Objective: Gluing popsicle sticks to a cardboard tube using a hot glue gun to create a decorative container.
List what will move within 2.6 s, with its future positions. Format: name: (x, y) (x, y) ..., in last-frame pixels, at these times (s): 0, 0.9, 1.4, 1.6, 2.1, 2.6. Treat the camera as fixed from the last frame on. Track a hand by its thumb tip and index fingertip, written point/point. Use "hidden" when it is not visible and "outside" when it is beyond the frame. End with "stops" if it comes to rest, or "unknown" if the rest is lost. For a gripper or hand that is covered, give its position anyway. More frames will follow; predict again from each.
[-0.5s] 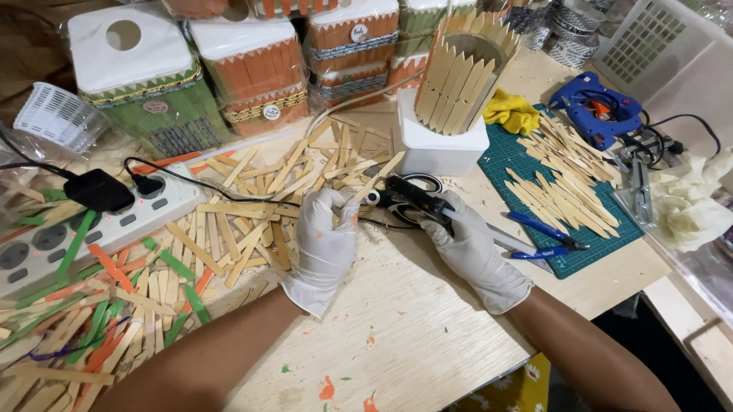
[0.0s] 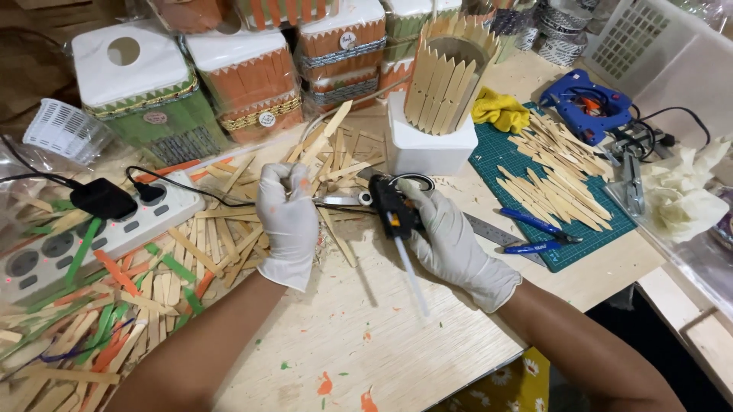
pointed wooden popsicle stick: (324, 135) (440, 207) (468, 207) (495, 170) (481, 105) (468, 97)
left hand: (301, 173)/(301, 181) (396, 183)/(392, 190) (454, 161)/(451, 155) (482, 88)/(498, 43) (436, 96)/(464, 52) (451, 113)/(466, 63)
right hand: (399, 226)/(397, 177) (469, 225)/(462, 228) (469, 242)/(468, 221) (492, 214)/(483, 193) (477, 142)/(481, 130) (464, 132)/(471, 121)

